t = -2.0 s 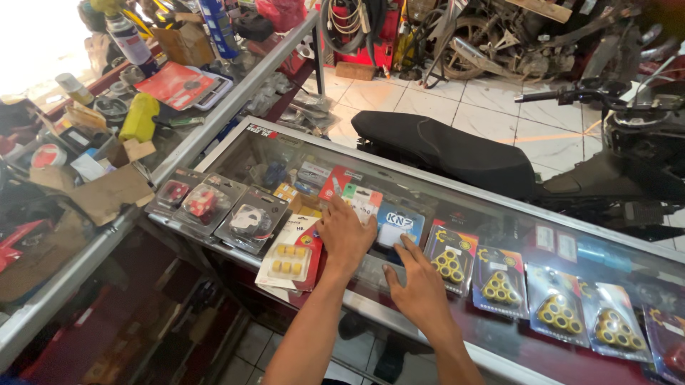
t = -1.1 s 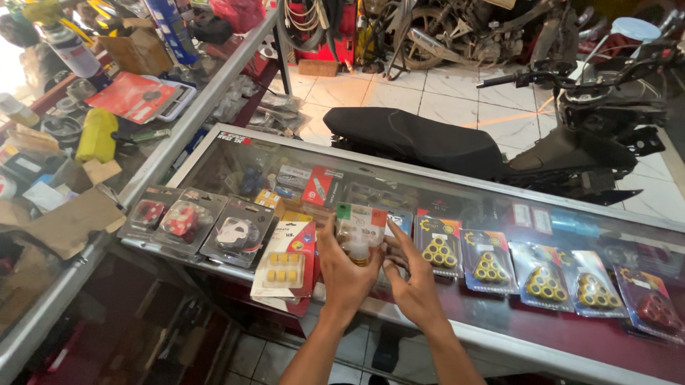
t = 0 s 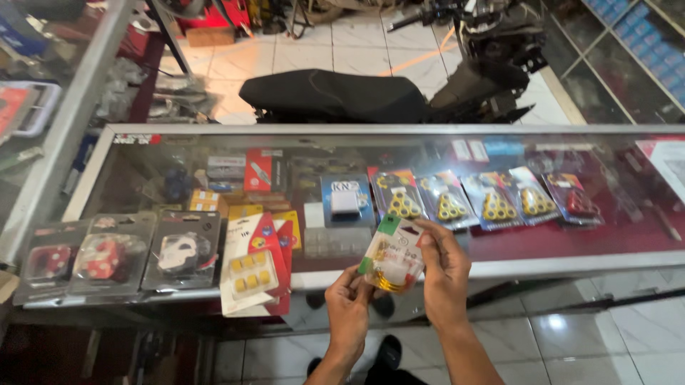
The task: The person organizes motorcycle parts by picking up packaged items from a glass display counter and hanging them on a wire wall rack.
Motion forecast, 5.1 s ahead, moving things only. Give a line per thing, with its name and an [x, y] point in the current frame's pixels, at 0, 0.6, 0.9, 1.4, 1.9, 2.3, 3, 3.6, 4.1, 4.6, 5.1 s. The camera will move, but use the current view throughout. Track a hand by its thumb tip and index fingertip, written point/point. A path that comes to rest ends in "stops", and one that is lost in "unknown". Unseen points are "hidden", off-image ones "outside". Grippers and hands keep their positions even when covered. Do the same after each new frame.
green, white and red blister pack with gold part: [394, 255] [499, 318] [595, 383] outside outside outside outside outside outside hidden hidden
left hand: [371, 274]/[375, 264] [465, 300]/[474, 290] [605, 362]/[599, 358] outside outside outside outside outside outside unknown
right hand: [424, 238]/[416, 225] [523, 299]/[516, 286] [610, 362]/[603, 353] outside outside outside outside outside outside unknown

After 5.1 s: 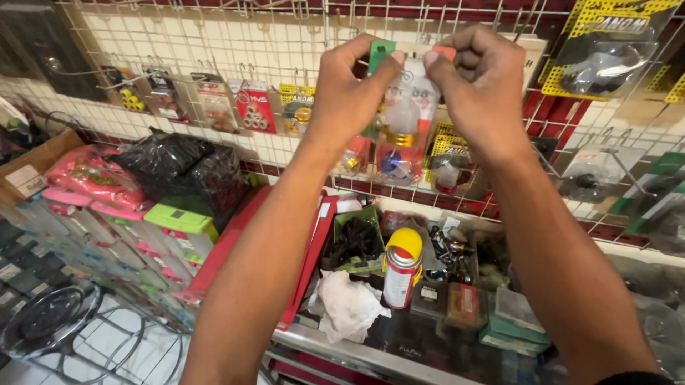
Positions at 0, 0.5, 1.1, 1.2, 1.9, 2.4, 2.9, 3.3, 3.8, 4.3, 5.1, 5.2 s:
green, white and red blister pack with gold part: [407, 94] [398, 85] [409, 73] [413, 68] [420, 66] [414, 63] [414, 71] [414, 71] [414, 71] hidden hidden hidden
left hand: [400, 58]/[398, 69] [394, 51]/[396, 47] [404, 48]/[402, 46] [409, 43]/[405, 37] [415, 41]/[398, 27] [400, 65]/[384, 28] [381, 139]/[383, 97] [386, 155]/[392, 115] [487, 276]/[503, 231] outside outside unknown
right hand: [430, 58]/[435, 57] [418, 51]/[421, 47] [399, 97]/[409, 54] [403, 103]/[409, 58] [415, 97]/[410, 58] [413, 96]/[406, 57] [411, 119]/[401, 80] [407, 165]/[407, 123] [500, 293]/[524, 247] outside unknown

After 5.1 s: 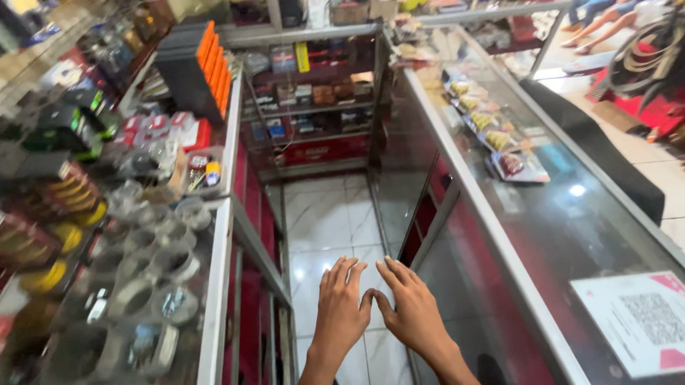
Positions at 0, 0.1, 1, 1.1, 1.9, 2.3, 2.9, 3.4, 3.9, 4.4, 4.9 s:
blue KNZ blister pack: hidden hidden [467, 93] [467, 93] [467, 93] [467, 93] [467, 93] [463, 87] [447, 79] [434, 103] [431, 131]
left hand: [370, 291]/[363, 264] [365, 274]/[358, 250] [383, 160]/[382, 145] [395, 142]/[394, 126] [433, 121]/[436, 107] [444, 111]/[447, 101] [472, 97]/[458, 81] [463, 97]/[456, 82] [449, 75]/[447, 80] [441, 93]/[443, 99] [443, 123]/[444, 126]
right hand: [375, 294]/[380, 262] [372, 276]/[377, 247] [401, 160]/[411, 140] [413, 138]/[424, 121] [433, 133]/[445, 116] [433, 130]/[446, 117] [437, 104]/[451, 95] [438, 99]/[456, 92] [439, 98]/[458, 89] [435, 120]/[445, 120] [429, 146]/[435, 145]

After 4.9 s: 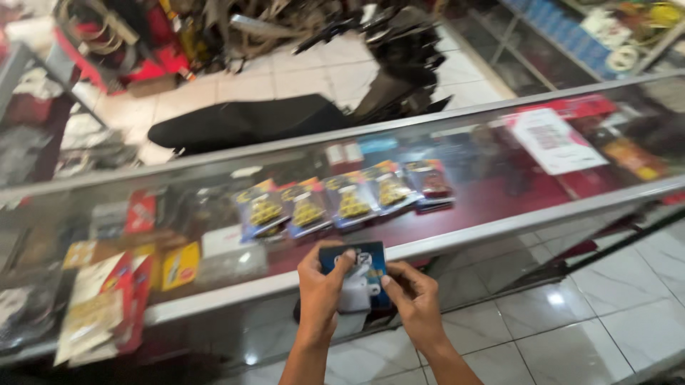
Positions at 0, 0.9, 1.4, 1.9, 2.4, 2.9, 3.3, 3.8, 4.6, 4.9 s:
blue KNZ blister pack: [355, 277] [639, 380] outside outside outside outside outside outside hidden hidden
left hand: [352, 254]/[349, 252] [638, 356]/[631, 352] outside outside outside outside outside outside unknown
right hand: [383, 281]/[376, 272] outside outside outside outside outside outside outside unknown

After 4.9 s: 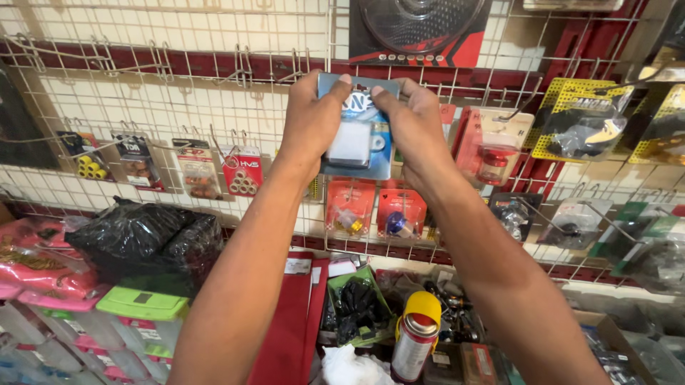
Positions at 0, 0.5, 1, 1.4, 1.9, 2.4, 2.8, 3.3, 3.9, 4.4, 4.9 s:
left hand: [348, 78]/[350, 89] [351, 91]/[352, 95] [355, 97]/[335, 95] [354, 100]/[341, 92] [347, 111]/[333, 99] [344, 132]/[324, 107] [351, 202]/[342, 149] [312, 318]/[305, 284] outside outside unknown
right hand: [375, 89]/[372, 88] [379, 100]/[383, 89] [368, 161]/[360, 125] [380, 161]/[364, 124] [377, 162]/[356, 129] [372, 171]/[353, 128] [367, 201]/[355, 161] [351, 326]/[341, 284] outside outside unknown

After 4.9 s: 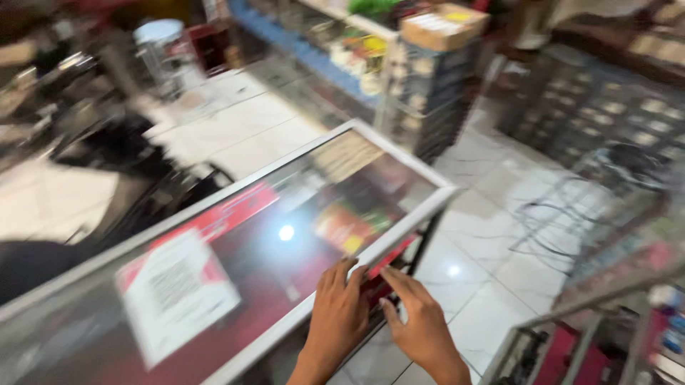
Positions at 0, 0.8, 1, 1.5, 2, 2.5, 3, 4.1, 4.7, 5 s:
left hand: [360, 299]/[362, 268] outside outside outside outside unknown
right hand: [383, 303]/[384, 269] outside outside outside outside unknown

